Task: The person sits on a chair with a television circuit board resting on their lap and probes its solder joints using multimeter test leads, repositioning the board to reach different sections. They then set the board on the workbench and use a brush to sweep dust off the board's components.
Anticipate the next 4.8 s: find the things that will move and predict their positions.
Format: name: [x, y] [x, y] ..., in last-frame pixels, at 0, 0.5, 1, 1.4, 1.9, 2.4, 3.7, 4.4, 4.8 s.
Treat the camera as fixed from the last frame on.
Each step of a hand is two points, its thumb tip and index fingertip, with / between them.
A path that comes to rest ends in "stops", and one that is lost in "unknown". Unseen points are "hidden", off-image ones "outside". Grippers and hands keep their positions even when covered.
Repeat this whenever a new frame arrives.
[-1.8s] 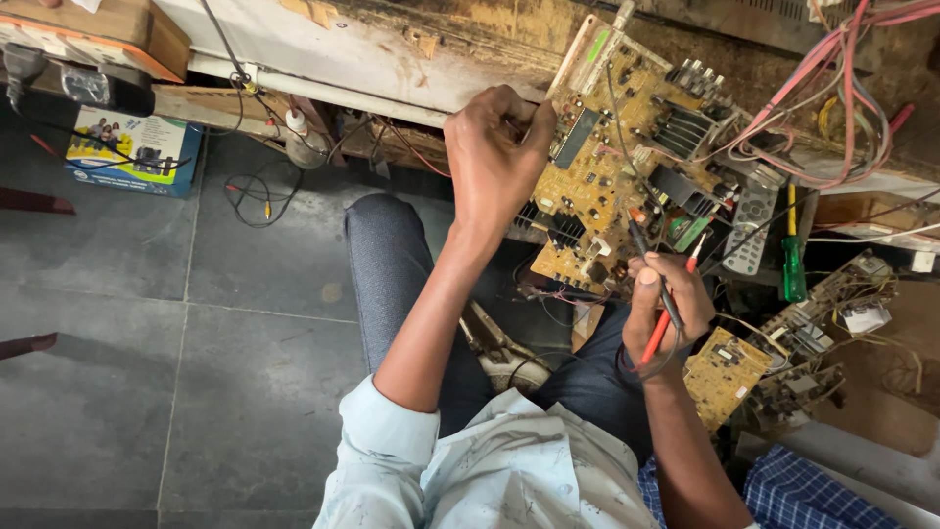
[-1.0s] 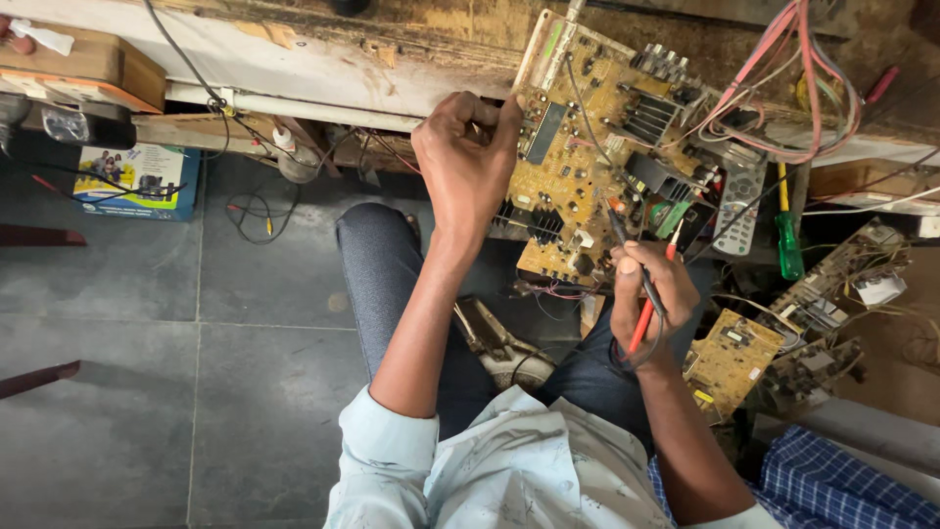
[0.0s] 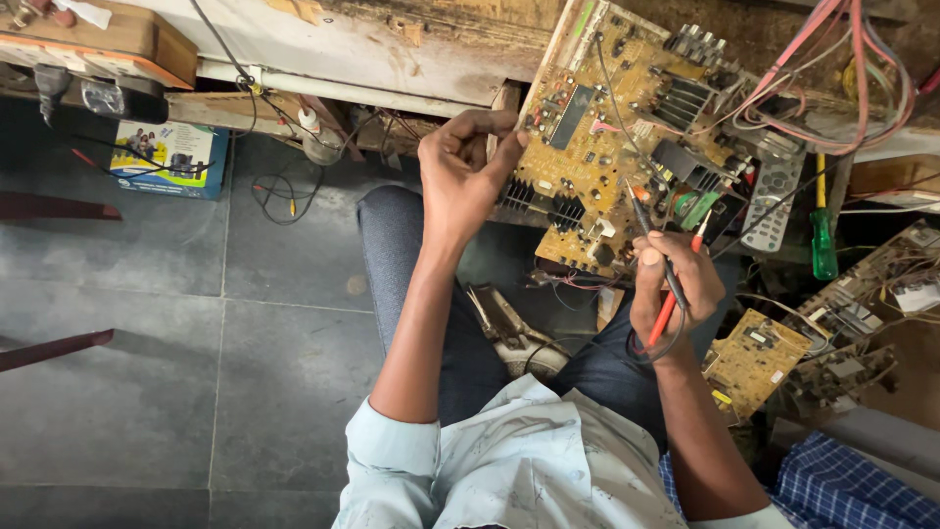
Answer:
yellow-brown television circuit board: [623, 135] [623, 135] [620, 135] [621, 135] [619, 137] [620, 136] [619, 163] stops
red and black multimeter test probes: [674, 282] [675, 283] [674, 285] [675, 283] [674, 287] [677, 287] [690, 300] [710, 314] [677, 313]
left hand: [520, 135]/[512, 124] [525, 114]/[514, 122] [517, 110]/[510, 139] [503, 138]/[506, 140] [498, 151]/[501, 149] [492, 166]/[497, 170] [468, 263]/[469, 246] [492, 275]/[495, 259] [498, 271]/[498, 248]
right hand: [651, 252]/[655, 234] [652, 251]/[656, 233] [651, 253]/[655, 235] [653, 254]/[656, 236] [651, 255]/[655, 237] [651, 255]/[656, 238] [666, 263]/[667, 246] [679, 281]/[679, 264] [650, 278]/[647, 266]

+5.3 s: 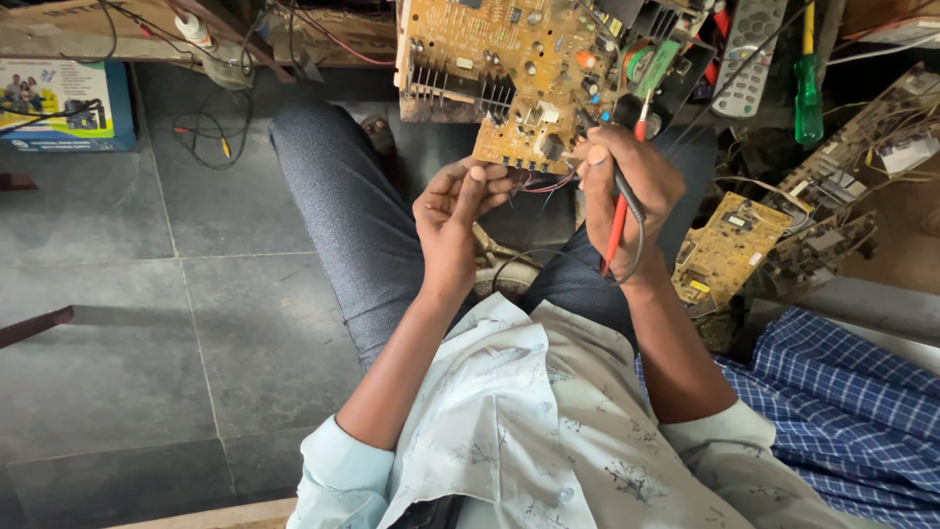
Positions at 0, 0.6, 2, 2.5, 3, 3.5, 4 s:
yellow-brown television circuit board: [543, 23] [544, 28] [557, 87] [564, 92] [571, 85] [575, 86] [570, 80]
red and black multimeter test probes: [624, 188] [622, 176] [651, 213] [651, 226] stops
left hand: [475, 172]/[487, 161] [481, 165]/[491, 158] [483, 162]/[492, 159] [508, 162]/[510, 165] [539, 143]/[517, 144] [547, 137]/[522, 139] [528, 127]/[517, 145]
right hand: [601, 146]/[595, 130] [591, 136]/[588, 122] [625, 179]/[625, 159] [622, 194]/[623, 177] stops

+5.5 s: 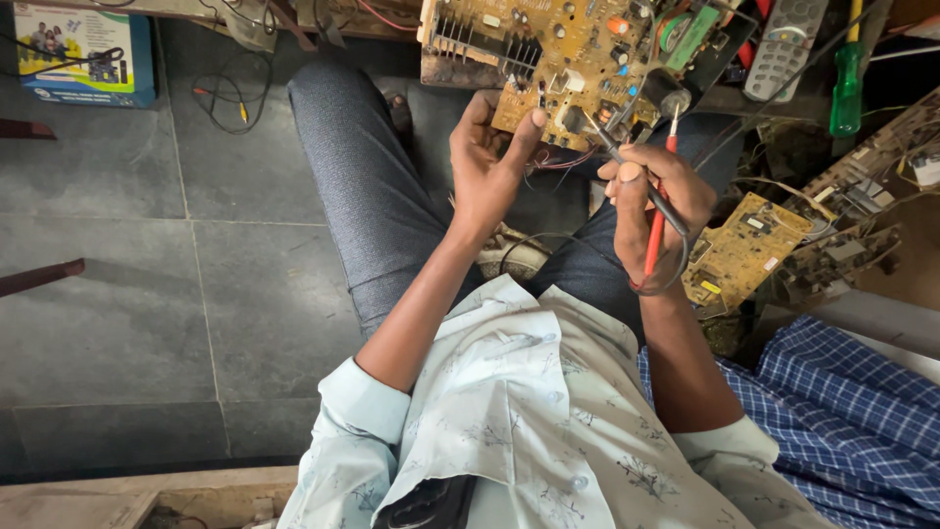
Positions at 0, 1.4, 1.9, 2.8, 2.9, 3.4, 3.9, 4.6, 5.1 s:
yellow-brown television circuit board: [585, 18] outside outside outside outside outside outside outside outside
red and black multimeter test probes: [660, 201] [658, 202] [656, 181] [632, 144] [648, 143] [626, 128] [631, 117] [612, 116] [632, 159]
left hand: [538, 113]/[528, 105] [527, 109]/[520, 104] [516, 105]/[516, 114] [523, 109]/[521, 115] [524, 109]/[520, 117] [522, 107]/[518, 115] [519, 106]/[515, 114] [515, 106]/[510, 122] [507, 110]/[501, 129]
right hand: [627, 164]/[627, 147] [627, 166]/[626, 148] [633, 125]/[639, 101] [607, 85]/[611, 60] [623, 89]/[628, 63] [607, 70]/[615, 41] [613, 61]/[624, 24] [606, 62]/[620, 17] [604, 111]/[616, 80]

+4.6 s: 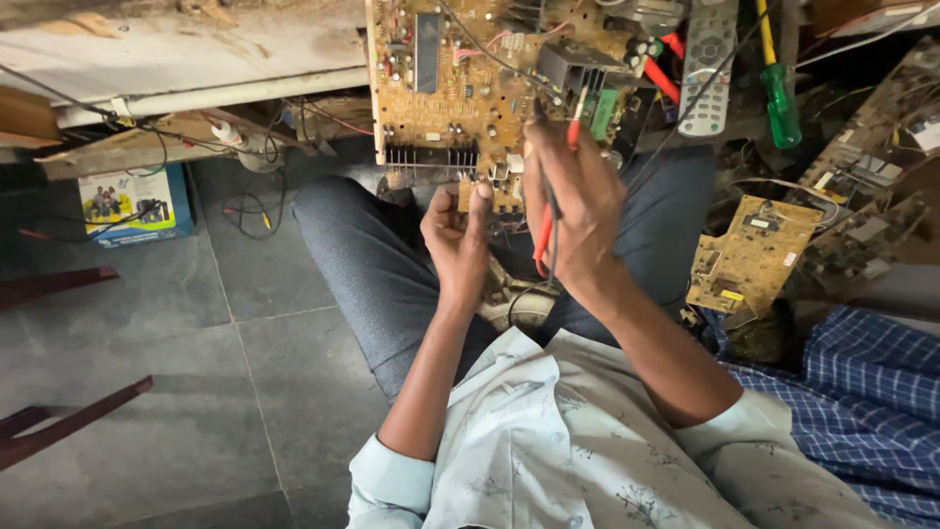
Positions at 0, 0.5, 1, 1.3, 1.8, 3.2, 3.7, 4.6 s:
yellow-brown television circuit board: [495, 71] [489, 75] [487, 78] [490, 79] [494, 74] [512, 83] stops
red and black multimeter test probes: [552, 194] [577, 226] [653, 271] [645, 269] [612, 257] [587, 256] [583, 254] [578, 249]
left hand: [483, 188]/[483, 201] [478, 192]/[478, 207] [479, 193]/[480, 204] [483, 203]/[487, 205] [486, 205]/[487, 213] [504, 206]/[501, 204] [515, 195]/[505, 191] [515, 196]/[509, 196]
right hand: [538, 152]/[535, 123] [544, 191]/[544, 170] [614, 241]/[633, 228] [606, 237]/[622, 221] [574, 223]/[592, 206] [549, 223]/[553, 218] [545, 224]/[549, 215] [542, 217]/[546, 206]

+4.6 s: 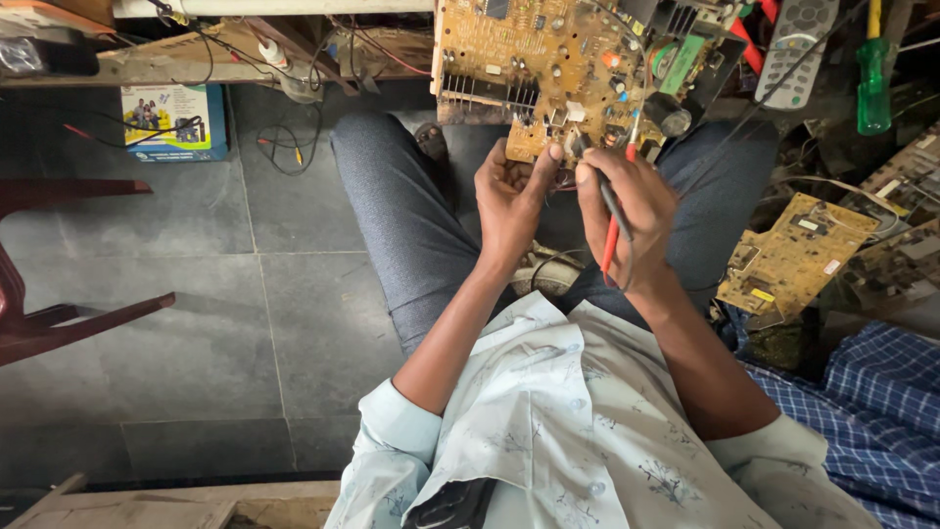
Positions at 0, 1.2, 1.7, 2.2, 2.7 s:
yellow-brown television circuit board: [576, 26] [580, 16] outside stops
red and black multimeter test probes: [614, 209] [647, 182] [658, 165] [677, 171] [678, 96]
left hand: [555, 150]/[548, 150] [556, 147]/[550, 145] [560, 143]/[552, 145] [554, 146]/[546, 149] [532, 148]/[528, 156]
right hand: [582, 170]/[588, 158] [606, 143]/[624, 117] [611, 134]/[619, 105] [630, 135]/[642, 111] [637, 31]/outside

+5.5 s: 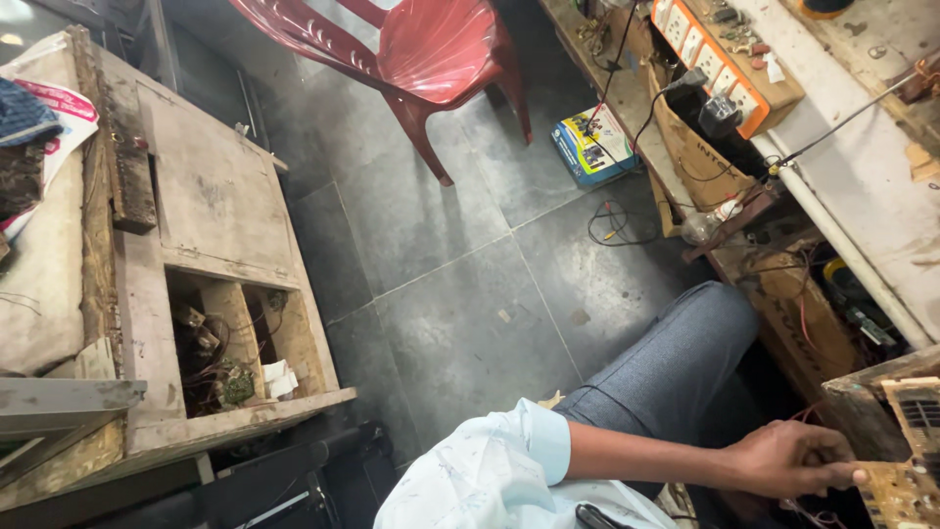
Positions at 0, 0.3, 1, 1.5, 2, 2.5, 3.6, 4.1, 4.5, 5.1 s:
yellow-brown television circuit board: [928, 448] outside outside outside outside outside outside outside outside outside
left hand: [878, 478]/[856, 484] [845, 481]/[834, 480] [846, 493]/[837, 497] [852, 498]/[838, 501] [852, 497]/[843, 501] [856, 500]/[844, 503] [846, 495]/[838, 505] [826, 506]/[823, 504] [833, 503]/[829, 505] [831, 502]/[833, 503]

